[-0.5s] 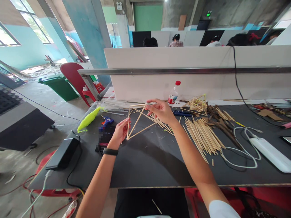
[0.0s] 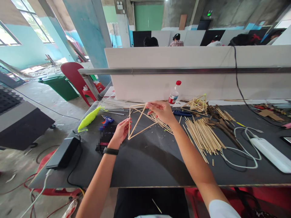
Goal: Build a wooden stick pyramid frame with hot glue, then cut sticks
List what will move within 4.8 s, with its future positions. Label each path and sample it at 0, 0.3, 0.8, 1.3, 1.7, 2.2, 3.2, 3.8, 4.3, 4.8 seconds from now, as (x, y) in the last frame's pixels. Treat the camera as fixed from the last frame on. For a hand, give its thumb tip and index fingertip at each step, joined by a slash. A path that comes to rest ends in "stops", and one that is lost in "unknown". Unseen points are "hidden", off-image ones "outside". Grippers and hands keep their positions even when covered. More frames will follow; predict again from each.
left hand: (130, 120)/(130, 119) (131, 120)/(131, 120) (132, 120)/(132, 120) (132, 121)/(133, 120) (132, 121)/(132, 120) (133, 121)/(134, 122) (134, 121)/(134, 122) (133, 122)/(134, 121) (130, 119)/(130, 119) (125, 118)/(123, 113)
right hand: (147, 105)/(145, 106) (147, 104)/(145, 103) (148, 104)/(146, 103) (147, 105)/(146, 107) (148, 104)/(147, 107) (148, 104)/(147, 107) (150, 101)/(150, 98) (146, 104)/(144, 105) (151, 100)/(149, 102) (158, 96)/(154, 99)

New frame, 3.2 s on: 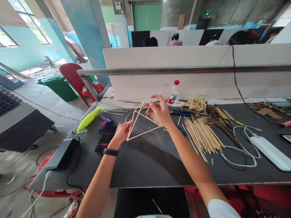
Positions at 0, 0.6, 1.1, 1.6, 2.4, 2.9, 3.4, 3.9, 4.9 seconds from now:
wooden stick pyramid frame: (141, 121) (141, 120) (138, 117) (142, 115) (151, 106) (150, 105) (142, 106) (141, 106) (144, 79)
left hand: (133, 122)/(133, 122) (133, 122)/(133, 121) (129, 120)/(129, 119) (124, 118)/(122, 113) (126, 94)/(127, 96) (128, 91)/(128, 93) (121, 90)/(122, 91) (121, 91)/(120, 91) (129, 94)/(130, 96)
right hand: (148, 101)/(148, 98) (145, 105)/(143, 105) (150, 100)/(147, 102) (156, 96)/(152, 99) (171, 89)/(167, 92) (171, 89)/(166, 91) (163, 93)/(159, 95) (162, 93)/(157, 97) (172, 88)/(163, 89)

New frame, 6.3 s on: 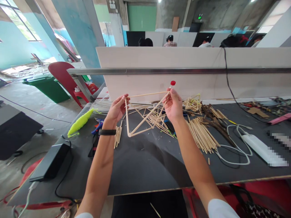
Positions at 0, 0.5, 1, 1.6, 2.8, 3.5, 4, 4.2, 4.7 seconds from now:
wooden stick pyramid frame: (143, 112) (143, 111) (148, 106) (140, 116) (135, 142) (139, 140) (140, 143) (140, 143) (142, 141)
left hand: (126, 96)/(127, 95) (126, 94)/(127, 97) (125, 96)/(125, 94) (126, 104)/(126, 102) (130, 132)/(133, 124) (129, 120)/(132, 114) (137, 130)/(137, 130) (139, 134)/(135, 135) (135, 121)/(134, 125)
right hand: (172, 88)/(163, 86) (171, 88)/(162, 89) (169, 88)/(163, 90) (157, 94)/(157, 101) (138, 133)/(137, 132) (146, 134)/(145, 128) (144, 129)/(142, 129) (144, 136)/(145, 136) (143, 127)/(145, 127)

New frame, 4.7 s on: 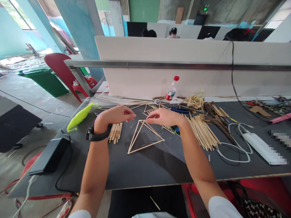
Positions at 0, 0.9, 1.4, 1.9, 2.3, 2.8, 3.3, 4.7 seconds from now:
wooden stick pyramid frame: (144, 137) (146, 123) (197, 109) (221, 119) (218, 119) (225, 119) stops
left hand: (137, 117)/(135, 121) (147, 105)/(146, 109) (141, 105)/(137, 97) unknown
right hand: (146, 123)/(147, 123) (153, 112)/(147, 107) (204, 94)/(200, 98) (230, 111)/(229, 109) (229, 111)/(227, 110) (234, 100)/(244, 96) (152, 117)/(149, 116) (156, 121)/(155, 122)

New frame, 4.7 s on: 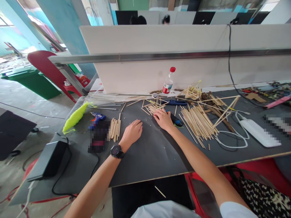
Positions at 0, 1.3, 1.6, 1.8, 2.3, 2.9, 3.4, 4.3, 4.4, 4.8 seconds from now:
long wooden stick: (120, 124) (120, 124) (120, 124) (120, 124) (124, 121) (152, 123) (157, 116) (157, 118) (156, 119) (153, 122)
short wooden stick: hidden hidden hidden hidden hidden hidden hidden (146, 121) (147, 122) (149, 128)
left hand: (141, 126)/(143, 123) (125, 123)/(125, 125) (120, 125)/(118, 128) (120, 125)/(118, 128) (122, 123)/(121, 127) (146, 128)/(147, 131) (122, 126)/(119, 127) (149, 125)/(150, 125) (151, 126)/(152, 127) (151, 127)/(151, 129)
right hand: (155, 115)/(154, 117) (171, 109)/(166, 107) (164, 112)/(160, 110) (165, 112)/(161, 110) (165, 112)/(161, 111) (149, 120)/(148, 125) (150, 122)/(149, 125) (152, 118)/(150, 122) (151, 118)/(149, 121) (149, 120)/(146, 121)

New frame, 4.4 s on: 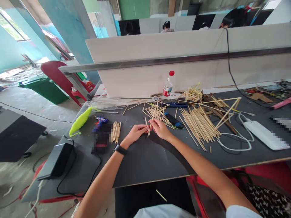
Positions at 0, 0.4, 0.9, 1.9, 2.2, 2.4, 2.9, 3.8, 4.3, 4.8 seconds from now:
long wooden stick: (151, 122) (149, 123) (149, 124) (149, 124) (149, 124) (149, 123) (147, 122) (145, 121) (143, 120) (140, 119)
short wooden stick: (147, 125) (148, 130) (149, 131) (148, 131) (148, 131) (148, 131) (147, 129) (146, 128) (145, 127) (143, 125)
blue-handled cutters: (178, 105) (178, 105) (178, 105) (178, 105) (178, 105) (178, 105) (178, 105) (178, 105) (173, 103) (166, 105)
left hand: (150, 128)/(152, 129) (150, 129)/(151, 131) (151, 130)/(152, 131) (151, 129)/(151, 131) (151, 129)/(151, 131) (151, 129)/(150, 131) (150, 128)/(150, 130) (149, 127)/(147, 127) (148, 126)/(147, 126) (146, 125)/(145, 125)
right hand: (151, 121)/(149, 123) (148, 123)/(146, 124) (148, 123)/(146, 125) (149, 123)/(146, 123) (148, 124)/(146, 123) (148, 124)/(145, 123) (165, 115)/(167, 113) (173, 110)/(175, 106) (171, 105)/(176, 103) (165, 104)/(166, 107)

